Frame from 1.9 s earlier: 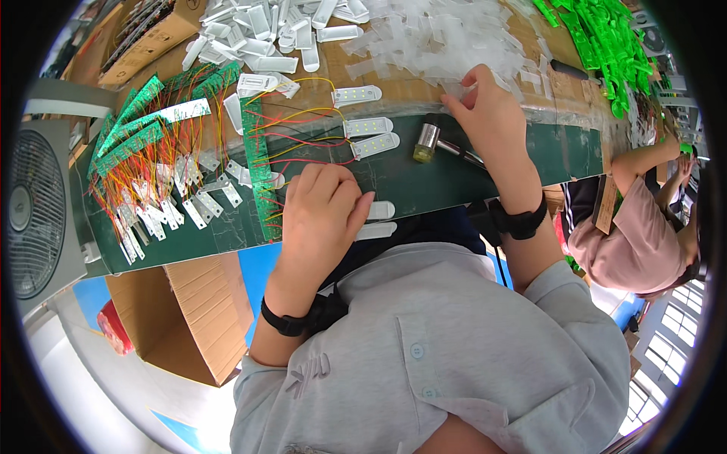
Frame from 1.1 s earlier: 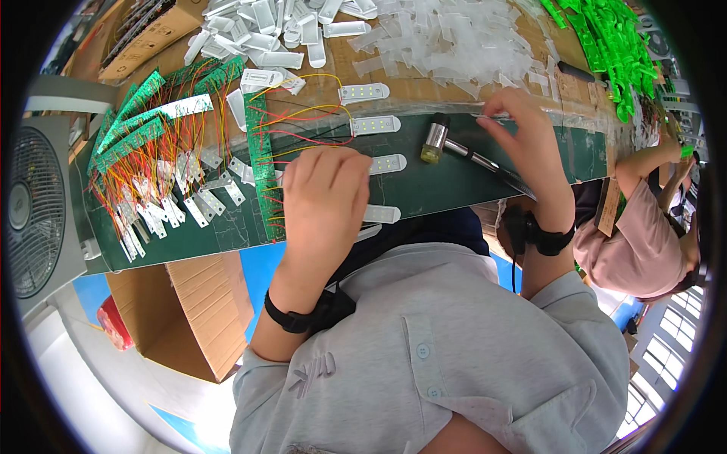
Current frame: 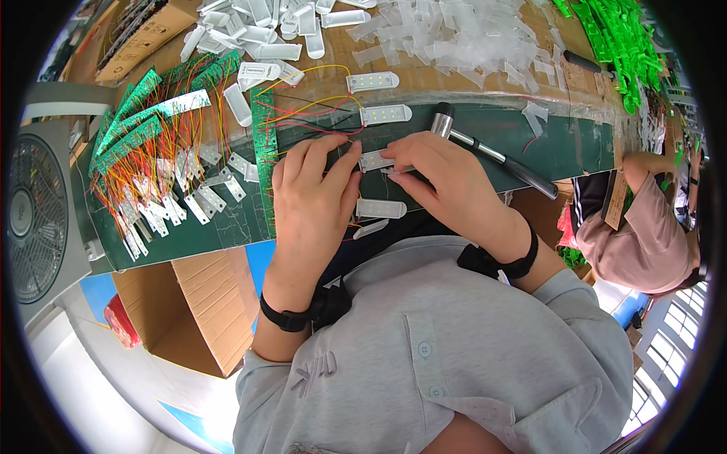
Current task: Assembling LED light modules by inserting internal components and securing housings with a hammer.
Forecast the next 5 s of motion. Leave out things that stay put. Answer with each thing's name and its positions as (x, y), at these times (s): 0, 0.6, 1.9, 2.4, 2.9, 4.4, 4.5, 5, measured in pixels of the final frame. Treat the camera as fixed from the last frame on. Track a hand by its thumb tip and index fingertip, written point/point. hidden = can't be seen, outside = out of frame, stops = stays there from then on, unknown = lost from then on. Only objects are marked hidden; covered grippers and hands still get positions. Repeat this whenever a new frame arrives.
small hammer with yellow tip and black handle: (486, 151) (486, 151) (486, 151) (486, 151) (454, 159) (507, 147) stops
white wired LED module: (378, 160) (376, 160) (375, 161) (379, 160) (383, 159) (393, 196) stops
white wired LED module: (386, 115) (386, 115) (386, 115) (386, 115) (386, 115) (386, 115) (386, 115) (395, 131)
translucent plastic cover: (389, 170) (382, 158) (375, 161) (379, 160) (383, 160) (393, 196) stops
translucent plastic cover: hidden hidden hidden hidden hidden (482, 83) (493, 88) (406, 107)
right hand: (393, 177)/(400, 165) (390, 164)/(399, 155) (385, 167)/(380, 155) (400, 161)/(396, 136) (444, 168)/(438, 140) (481, 84)/(486, 73) (490, 93)/(493, 80) (415, 131)/(411, 126)

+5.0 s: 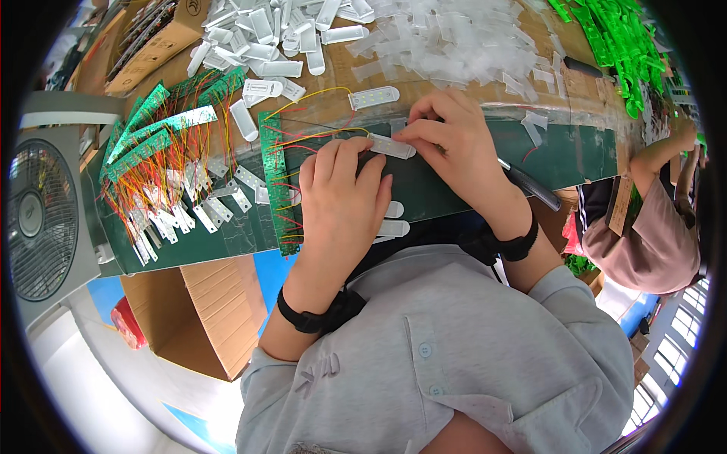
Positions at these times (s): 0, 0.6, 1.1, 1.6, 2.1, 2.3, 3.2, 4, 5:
small hammer with yellow tip and black handle: (502, 165) (502, 165) (502, 165) (502, 165) (502, 165) (502, 165) (502, 165) (483, 154) (479, 164)
white wired LED module: (391, 146) (391, 143) (392, 153) (387, 161) (389, 164) (387, 165) (384, 165) (393, 167) (394, 164)
translucent plastic cover: (399, 125) (394, 124) (394, 124) (403, 146) (389, 164) (387, 167) (385, 167) (390, 172) (392, 171)
left hand: (381, 179)/(381, 156) (362, 163)/(371, 147) (360, 166)/(366, 143) (363, 177)/(371, 149) stops
right hand: (414, 144)/(408, 140) (407, 145)/(407, 128) (408, 159)/(404, 131) (403, 155)/(399, 132) (407, 174)/(399, 155) (402, 178)/(397, 161) (393, 177)/(389, 163) (475, 157)/(477, 143) (468, 173)/(465, 146)

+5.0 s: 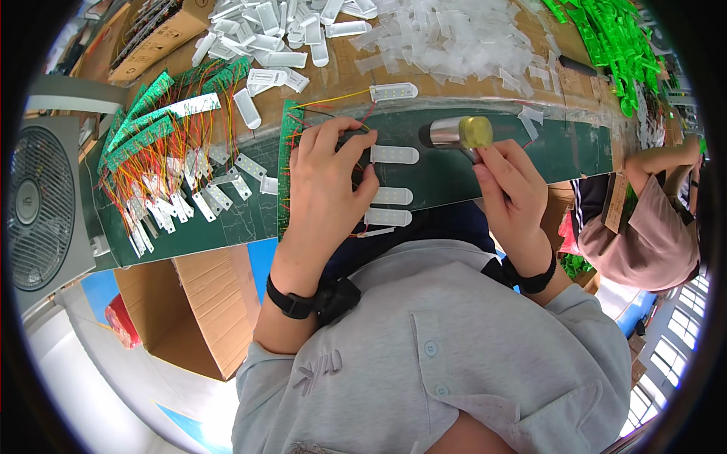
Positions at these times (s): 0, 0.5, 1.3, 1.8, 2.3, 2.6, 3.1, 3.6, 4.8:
white wired LED module: (394, 154) (393, 158) (379, 151) (375, 155) (379, 154) (372, 148) (368, 157) (371, 161) (374, 160)
translucent plastic cover: (394, 154) (393, 158) (379, 151) (375, 155) (379, 154) (372, 147) (368, 157) (370, 161) (374, 160)
left hand: (361, 167)/(370, 136) (364, 166)/(361, 145) (359, 162)/(355, 144) (354, 162)/(352, 146) (342, 152)/(344, 147) (329, 152)/(331, 132) (335, 164)/(335, 154) (339, 165)/(340, 153) (348, 156)/(355, 142)
right hand: (467, 162)/(464, 134) (409, 170)/(406, 151) (398, 168)/(392, 150) (389, 166)/(386, 150) (379, 155)/(364, 138) (371, 140)/(359, 141) (366, 137)/(358, 145) (369, 143)/(360, 152) (381, 161)/(385, 151)

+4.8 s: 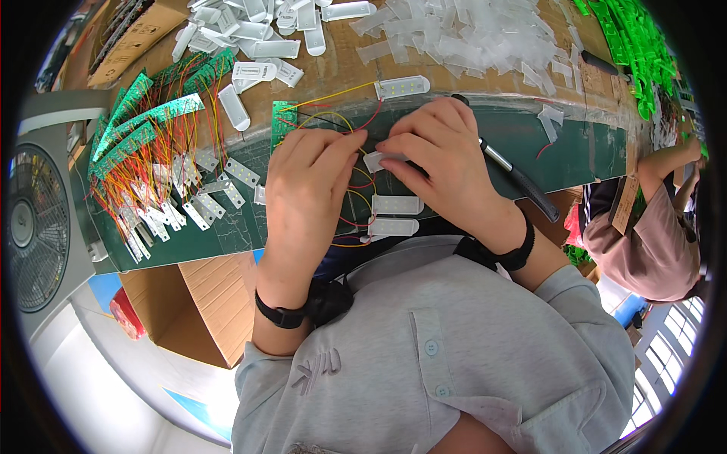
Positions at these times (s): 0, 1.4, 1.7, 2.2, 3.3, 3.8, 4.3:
small hammer with yellow tip and black handle: (495, 157) (454, 167) (493, 137) (521, 154) stops
white wired LED module: (379, 161) (392, 155) (407, 149) (413, 177) (403, 196) stops
white wired LED module: (402, 87) (402, 87) (402, 87) (402, 87) (402, 87) (386, 120) (389, 129)
translucent plastic cover: (379, 161) (392, 155) (407, 149) (413, 177) (403, 196) stops
translucent plastic cover: hidden hidden hidden (468, 46) (404, 116) (394, 150) (397, 148)
left hand: (350, 157)/(358, 142) (369, 170)/(364, 112) (402, 187)/(419, 148) (418, 199)/(429, 180) (371, 122)/(378, 103) (360, 130)/(371, 105) (362, 149)/(377, 110)
right hand: (387, 161)/(392, 151) (445, 173)/(433, 136) (495, 130)/(482, 101) (457, 54)/(460, 37) (420, 123)/(425, 116) (403, 146)/(402, 134) (403, 148)/(405, 136)

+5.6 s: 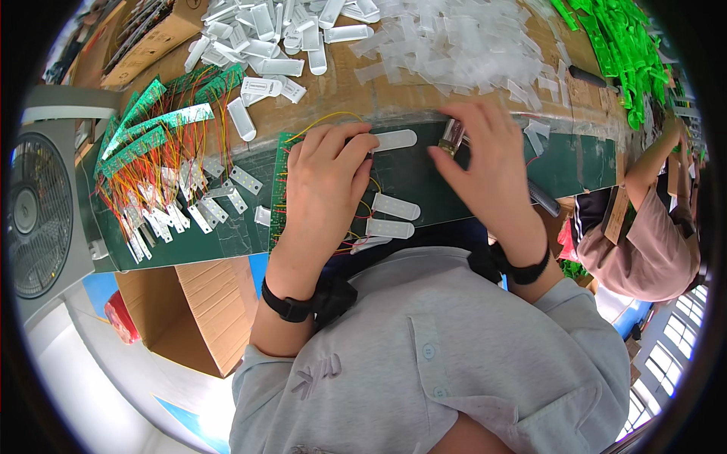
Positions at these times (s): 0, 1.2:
small hammer with yellow tip and black handle: (468, 144) (442, 140)
left hand: (363, 163)/(369, 143) (368, 159)/(358, 125)
right hand: (430, 151)/(441, 119) (421, 157)/(412, 108)

